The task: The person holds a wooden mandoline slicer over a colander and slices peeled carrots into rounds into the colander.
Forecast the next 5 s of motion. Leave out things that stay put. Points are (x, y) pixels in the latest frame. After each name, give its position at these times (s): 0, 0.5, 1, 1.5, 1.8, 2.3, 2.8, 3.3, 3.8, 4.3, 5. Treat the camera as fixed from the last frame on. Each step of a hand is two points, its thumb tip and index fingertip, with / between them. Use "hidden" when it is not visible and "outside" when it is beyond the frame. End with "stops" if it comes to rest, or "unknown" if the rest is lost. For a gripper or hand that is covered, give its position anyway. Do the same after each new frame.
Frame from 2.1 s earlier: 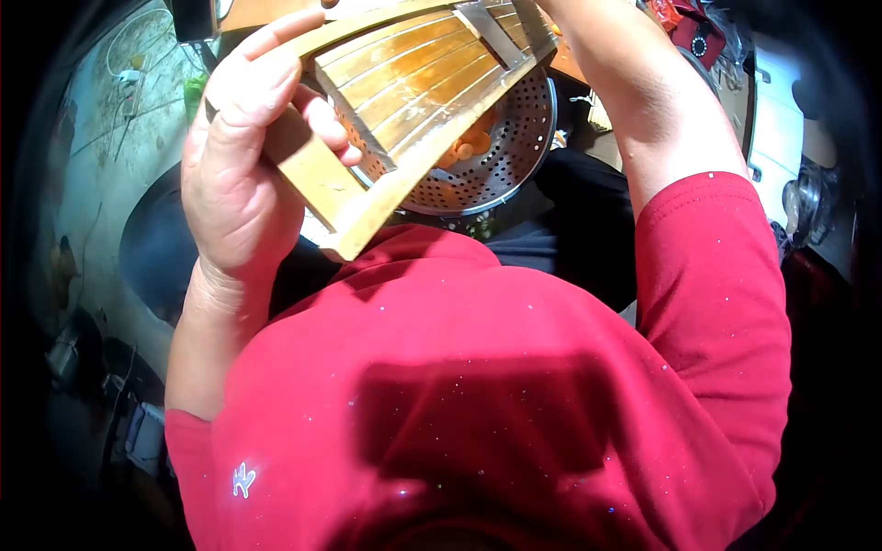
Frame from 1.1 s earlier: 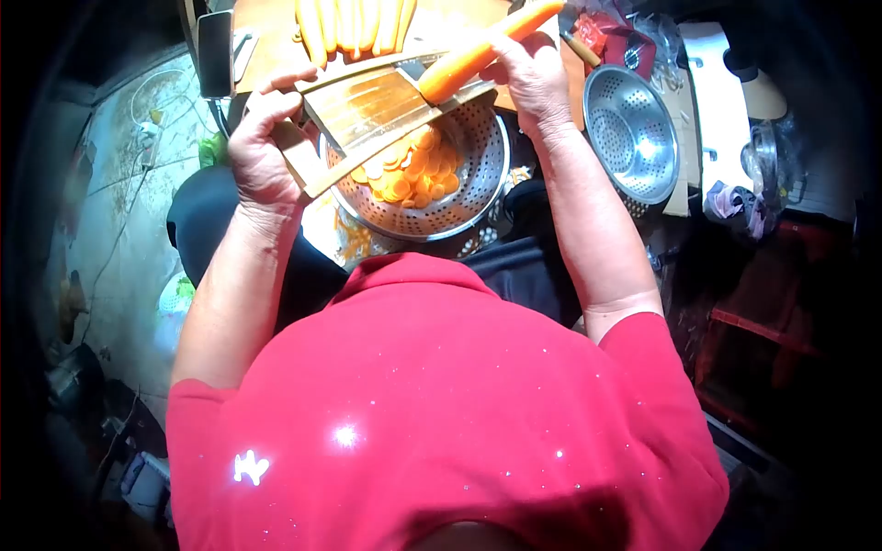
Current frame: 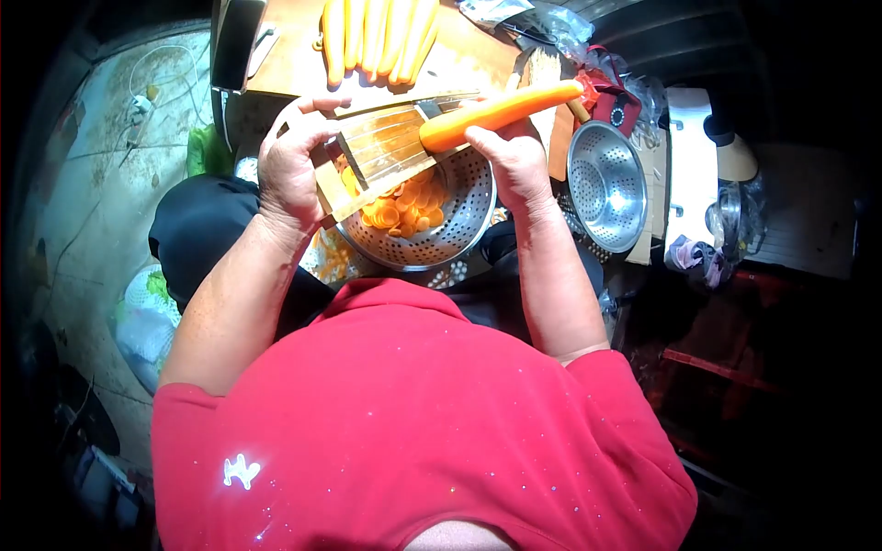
peeled carrot: (502, 112) (497, 108) (490, 104) (490, 114) (497, 108) (481, 127) (499, 109) (507, 108) (487, 121) (473, 133) (497, 115)
left hand: (324, 125)/(340, 98) (324, 127)/(338, 97) (322, 133)/(338, 100) (321, 138)/(337, 105) (320, 139)/(336, 105) (321, 142)/(337, 108) (321, 144)/(337, 110) (319, 144)/(335, 111) (316, 145)/(332, 110) (314, 148)/(331, 113) (309, 145)/(327, 110)
right hand: (470, 129)/(482, 96) (459, 128)/(473, 99) (454, 121)/(464, 99) (446, 130)/(457, 110) (457, 121)/(460, 109) (437, 139)/(441, 120) (453, 120)/(459, 113) (462, 113)/(462, 113) (439, 130)/(441, 123) (420, 142)/(427, 130) (448, 121)/(455, 124)

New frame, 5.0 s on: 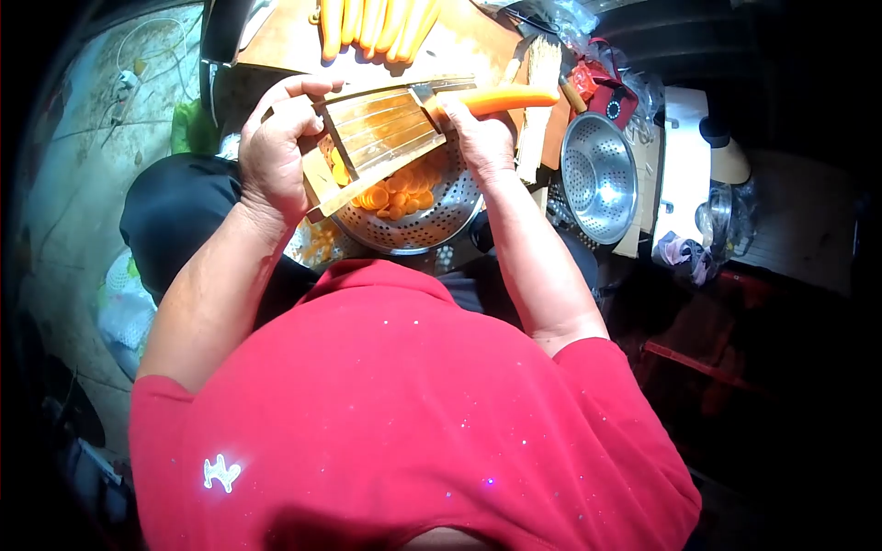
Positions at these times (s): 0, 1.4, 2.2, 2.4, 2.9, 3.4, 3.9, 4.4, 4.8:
peeled carrot: (499, 99) (473, 103) (466, 106) (485, 99) (495, 99) (469, 105) (452, 112) (477, 103) (485, 99)
right hand: (449, 102)/(455, 105) (446, 115)/(453, 104) (437, 113)/(437, 104) (453, 103)/(455, 96) (458, 104)/(461, 102) (432, 115)/(437, 106) (412, 122)/(417, 111) (434, 108)/(439, 105) (458, 101)/(465, 96)

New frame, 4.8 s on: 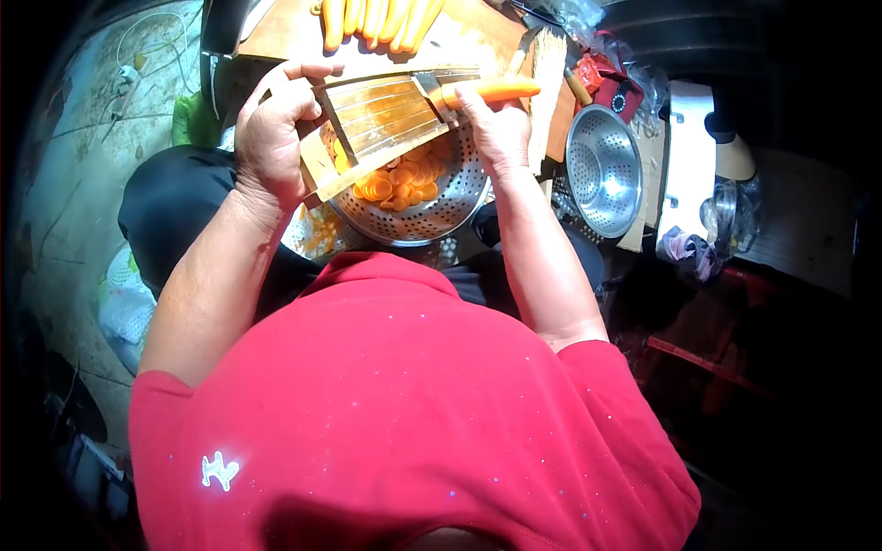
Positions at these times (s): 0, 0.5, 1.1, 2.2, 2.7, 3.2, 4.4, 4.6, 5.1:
peeled carrot: (491, 90) (447, 109) (483, 95) (455, 104) (450, 109) (473, 97) (471, 90) (446, 96) (440, 105)
right hand: (462, 91)/(470, 86) (434, 111)/(446, 96) (463, 88)/(467, 88) (429, 110)/(441, 95) (423, 114)/(432, 102) (445, 95)/(454, 90) (473, 86)/(482, 83) (442, 99)/(449, 90) (435, 113)/(447, 99)

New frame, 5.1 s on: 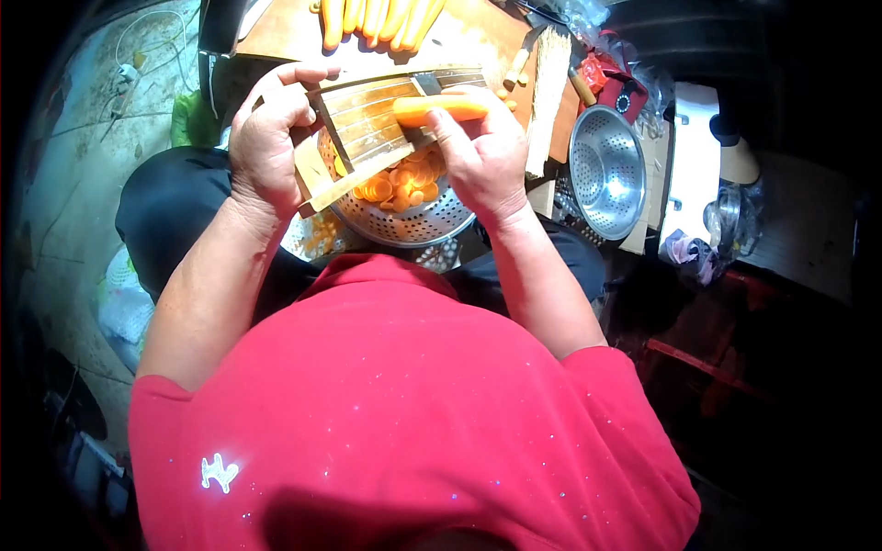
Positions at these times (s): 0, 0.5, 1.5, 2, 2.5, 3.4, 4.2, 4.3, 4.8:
peeled carrot: (441, 107) (460, 102) (482, 96) (455, 102) (435, 99) (472, 88) (470, 84) (437, 90) (424, 99)
right hand: (435, 116)/(448, 101) (453, 103)/(457, 102) (466, 92)/(468, 97) (438, 105)/(447, 103) (417, 105)/(433, 102) (458, 84)/(468, 87) (469, 80)/(478, 83) (435, 93)/(444, 86) (419, 104)/(433, 95)

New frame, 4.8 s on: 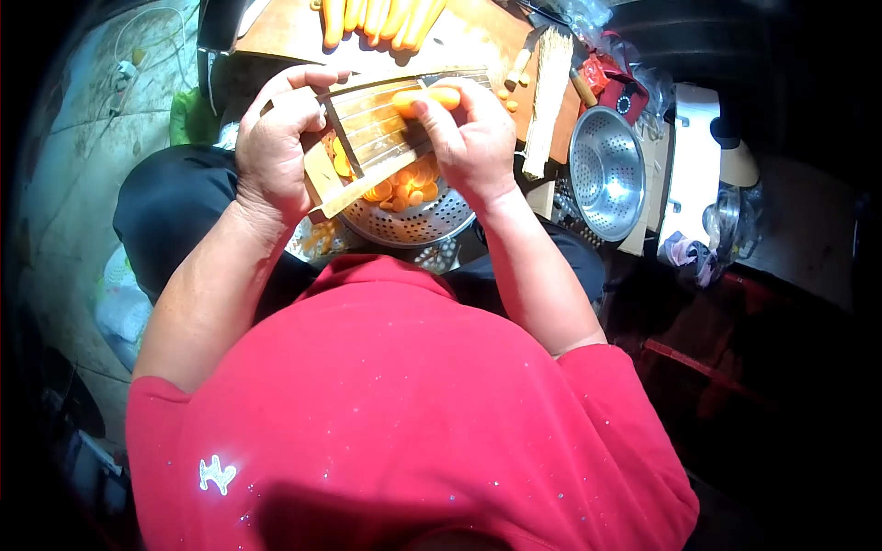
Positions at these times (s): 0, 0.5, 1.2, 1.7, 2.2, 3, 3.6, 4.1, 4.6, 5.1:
peeled carrot: (426, 99) (456, 88) (425, 103) (462, 87) (422, 102) (441, 91) (429, 98) (448, 92) (449, 91) (454, 88)
right hand: (422, 104)/(435, 95) (448, 86)/(457, 89) (411, 106)/(432, 101) (459, 85)/(469, 90) (436, 104)/(442, 94) (453, 89)/(452, 89) (441, 94)/(450, 99) (450, 82)/(461, 93) (453, 86)/(468, 97) (466, 85)/(469, 86)

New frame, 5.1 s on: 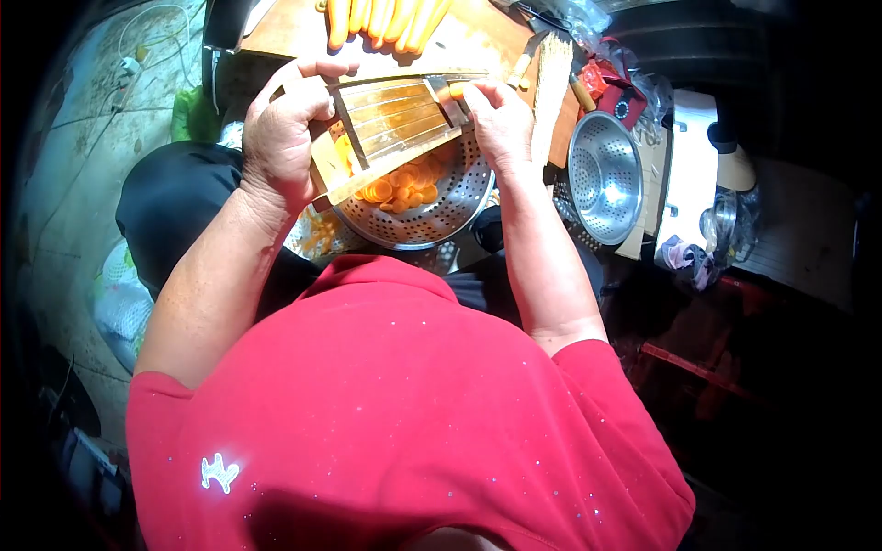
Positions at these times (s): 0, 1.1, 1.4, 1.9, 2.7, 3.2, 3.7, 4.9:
wooden mandoline slicer: hidden (388, 123) (390, 123) (388, 124) (416, 116) (411, 104) (401, 88) (411, 123)
peeled carrot: (456, 91) (425, 103) (458, 94) (434, 104) (511, 105) (502, 95) hidden hidden
peeled carrot: (431, 19) (431, 19) (431, 19) (431, 19) (431, 19) (431, 19) outside (524, 97)
right hand: (468, 88)/(470, 89) (433, 106)/(437, 103) (464, 95)/(465, 98) (442, 107)/(448, 106) (512, 96)/(513, 101) (508, 80)/(509, 80) (433, 24)/(419, 14) (527, 103)/(523, 86)

